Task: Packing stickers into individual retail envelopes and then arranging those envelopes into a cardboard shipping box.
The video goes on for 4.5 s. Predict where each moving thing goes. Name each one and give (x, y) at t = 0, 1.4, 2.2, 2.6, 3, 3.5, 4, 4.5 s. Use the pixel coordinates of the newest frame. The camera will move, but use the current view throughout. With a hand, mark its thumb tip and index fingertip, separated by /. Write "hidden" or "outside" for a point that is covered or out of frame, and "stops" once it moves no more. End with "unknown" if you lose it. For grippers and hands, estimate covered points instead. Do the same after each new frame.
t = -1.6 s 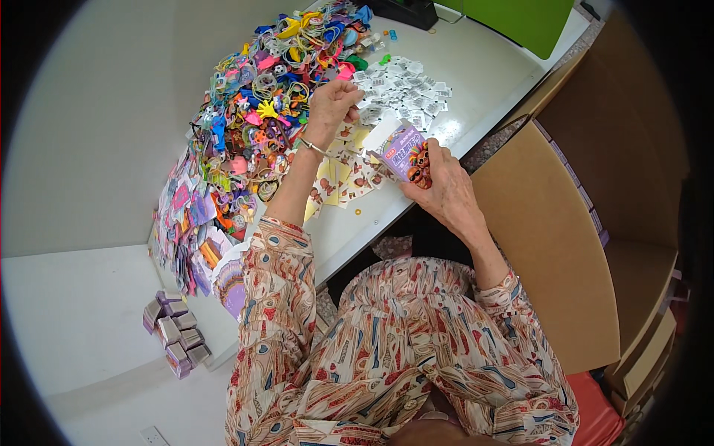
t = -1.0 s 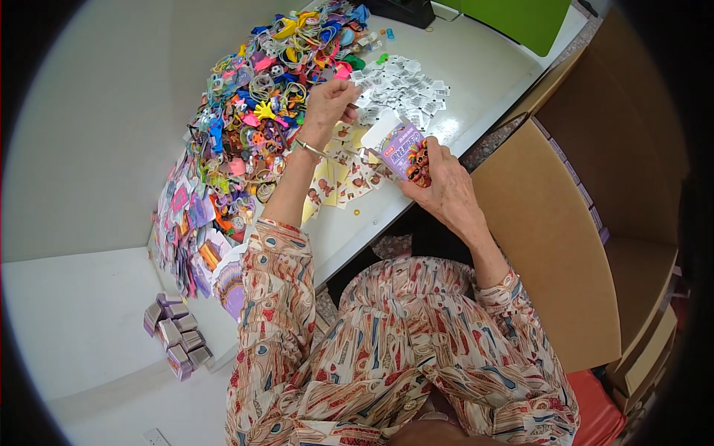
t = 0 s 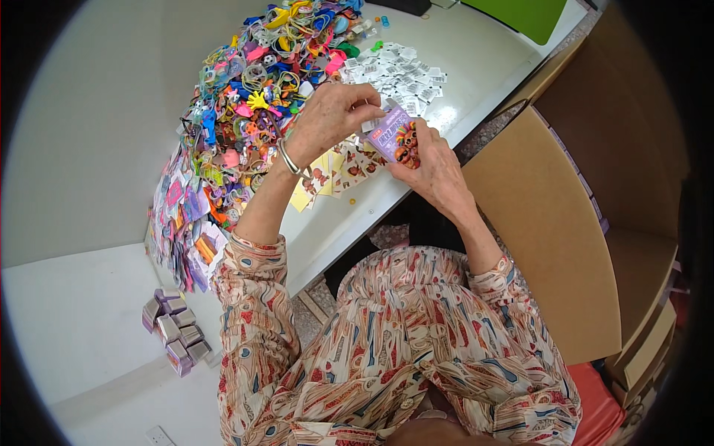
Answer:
purple cartoon retail box: (396, 138) (393, 139) (391, 138) (406, 122) (400, 147) (411, 168) (413, 147) (405, 149)
small white sachet: (376, 117) hidden (433, 245) (436, 236) (425, 248) (409, 264) (349, 130) (355, 109)
left hand: (378, 111)/(372, 106) (372, 100)/(379, 82) (376, 113)/(380, 97) (428, 245)/(432, 238) (434, 248)/(439, 241) (407, 262)/(413, 256) (343, 125)/(351, 118) (353, 106)/(356, 98)
right hand: (396, 167)/(418, 123) (390, 168)/(413, 128) (386, 168)/(411, 126) (401, 140)/(429, 99) (393, 179)/(420, 126) (393, 193)/(414, 138) (410, 173)/(433, 129) (405, 176)/(425, 133)

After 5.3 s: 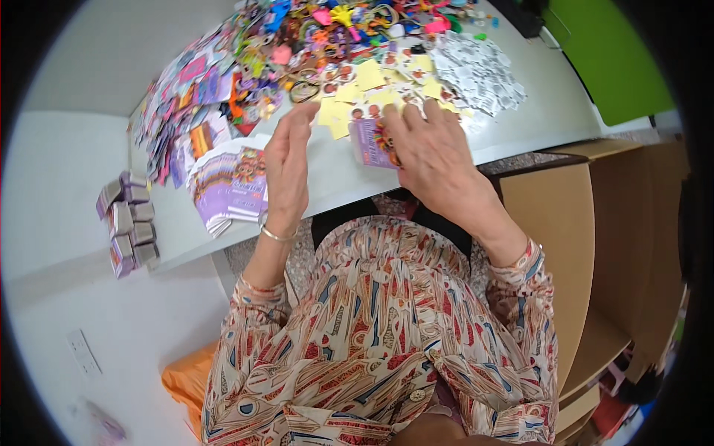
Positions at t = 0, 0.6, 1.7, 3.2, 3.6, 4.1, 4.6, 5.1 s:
purple cartoon retail box: (377, 143) (372, 113) (380, 142) (379, 141) (358, 149) (372, 152) (365, 151) (360, 155)
blue and yellow cartoon card: hidden (331, 130) (327, 144) (370, 131) hidden hidden hidden hidden
small doll sticker: hidden (264, 125) (264, 125) (266, 127) (291, 121) hidden hidden hidden
left hand: (306, 116)/(321, 106) (294, 172)/(296, 161) (308, 143)/(304, 139) (265, 123)/(253, 125) (287, 119)/(285, 120) (272, 122)/(273, 109) (273, 127)/(273, 122) (331, 156)/(333, 147)
right hand: (411, 156)/(397, 109) (403, 127)/(379, 85) (390, 171)/(396, 117) (374, 174)/(396, 129) (367, 174)/(378, 129) (378, 176)/(391, 131) (371, 178)/(386, 133) (367, 179)/(378, 133)

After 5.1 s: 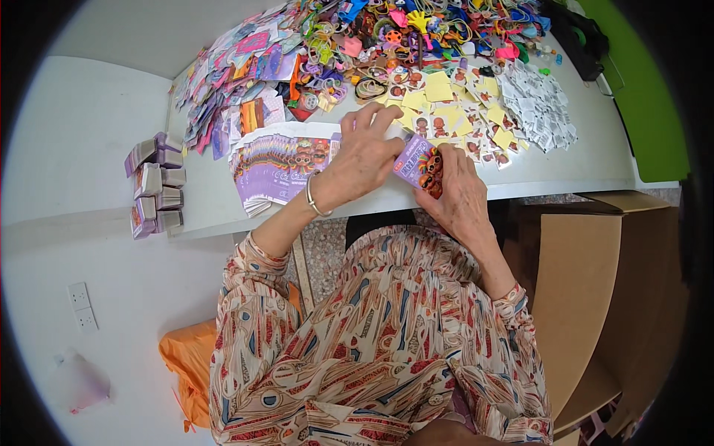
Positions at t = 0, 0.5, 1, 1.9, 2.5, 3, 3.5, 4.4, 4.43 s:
purple cartoon retail box: (421, 164) (432, 157) (430, 159) (433, 163) (439, 157) (436, 159) (436, 157) (426, 165) (426, 165)
pale blue hair tie: (354, 149) (354, 149) (361, 151) (415, 135) (417, 127) hidden hidden hidden hidden
small purple trinket: (349, 120) (349, 119) (363, 117) (403, 110) hidden hidden hidden hidden hidden
left hand: (392, 158)/(396, 150) (352, 122)/(341, 114) (359, 150)/(355, 143) (411, 117)/(403, 108) (415, 149)/(409, 132) (416, 137)/(414, 121) (409, 144)/(399, 120) (413, 165)/(415, 143) (414, 165)/(415, 142)
right hand: (423, 189)/(442, 146) (433, 183)/(457, 147) (432, 185)/(456, 147) (430, 193)/(457, 152) (434, 184)/(462, 149) (427, 185)/(460, 145) (421, 180)/(464, 131) (418, 182)/(439, 138) (418, 182)/(439, 138)

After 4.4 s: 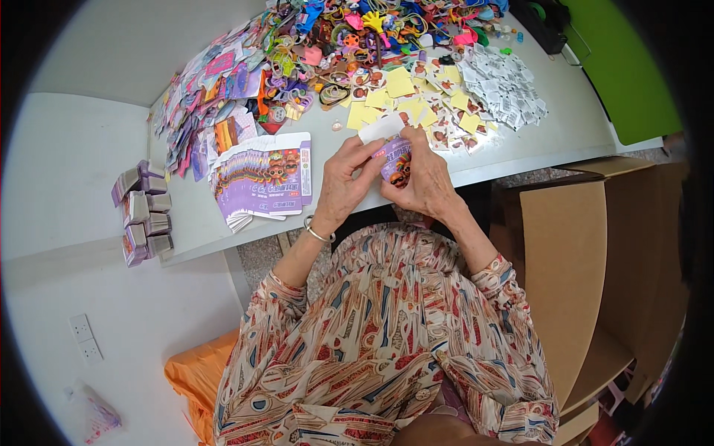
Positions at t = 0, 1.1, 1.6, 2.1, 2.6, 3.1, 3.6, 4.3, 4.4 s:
purple cartoon retail box: (395, 161) (397, 168) (393, 167) (395, 166) (398, 172) (398, 171) (460, 153) (388, 179) (387, 178)
left hand: (383, 162)/(381, 140) (389, 161)/(394, 140) (377, 165)/(384, 142) (382, 167)/(378, 147) (384, 176)/(384, 159) (381, 172)/(383, 158) (390, 171)/(375, 135) (386, 188)/(377, 161) (385, 187)/(376, 160)
right hand: (390, 178)/(404, 131) (388, 187)/(406, 130) (383, 188)/(402, 129) (386, 184)/(403, 130) (385, 187)/(402, 133) (382, 182)/(400, 140) (445, 164)/(481, 125) (390, 195)/(404, 136) (387, 197)/(400, 137)

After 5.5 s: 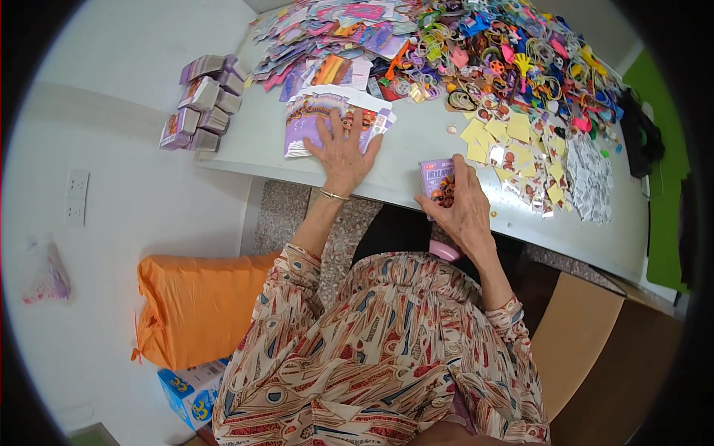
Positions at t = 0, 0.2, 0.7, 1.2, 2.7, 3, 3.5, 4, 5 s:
purple cartoon retail box: (440, 183) (429, 166) (412, 134) (421, 140) stops
purple cartoon retail box: (363, 125) (359, 117) (359, 110) (382, 118) (477, 210) (471, 212) stops
left hand: (378, 141)/(359, 111) (376, 134)/(352, 102) (359, 116)/(345, 89) (366, 106)/(363, 93) (462, 203)/(481, 157) (446, 225)/(463, 190) (454, 216)/(468, 177) (460, 181)/(465, 175) (446, 204)/(466, 177)
right hand: (424, 198)/(460, 156) (414, 181)/(450, 141) (399, 148)/(425, 120) (399, 152)/(427, 129) (461, 225)/(464, 197) (457, 228)/(460, 192) (456, 227)/(460, 195) (453, 228)/(458, 199) (455, 230)/(461, 201)

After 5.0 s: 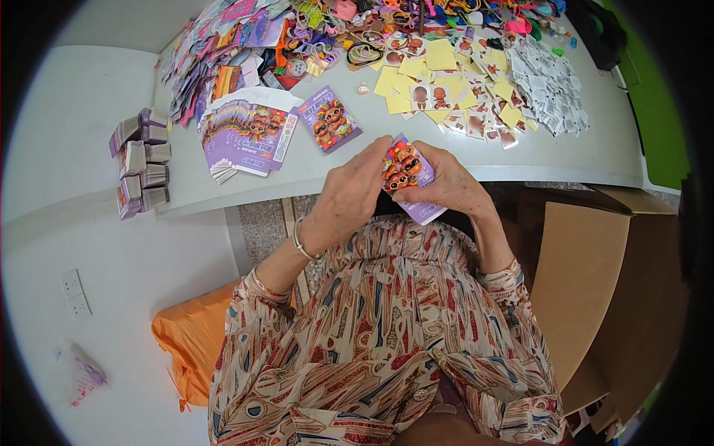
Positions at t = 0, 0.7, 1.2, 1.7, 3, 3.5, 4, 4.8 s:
purple cartoon retail box: (411, 178) (420, 124) (432, 127) (418, 127) (412, 114) (407, 135) (485, 132) (481, 128)
purple picture card: hidden hidden hidden (255, 33) (261, 30) (380, 119) (475, 107) (474, 104)
left hand: (378, 176)/(388, 138) (383, 130)/(394, 123) (312, 64)/(311, 59) (315, 52)/(305, 46) (234, 39)/(235, 36) (379, 101)/(379, 92) (418, 72)/(405, 65) (424, 46)/(418, 38)
right hand: (399, 200)/(399, 164) (390, 190)/(429, 97) (415, 158)/(449, 106) (416, 163)/(445, 105) (413, 151)/(445, 89) (415, 167)/(436, 109) (477, 162)/(515, 124) (473, 165)/(512, 126)

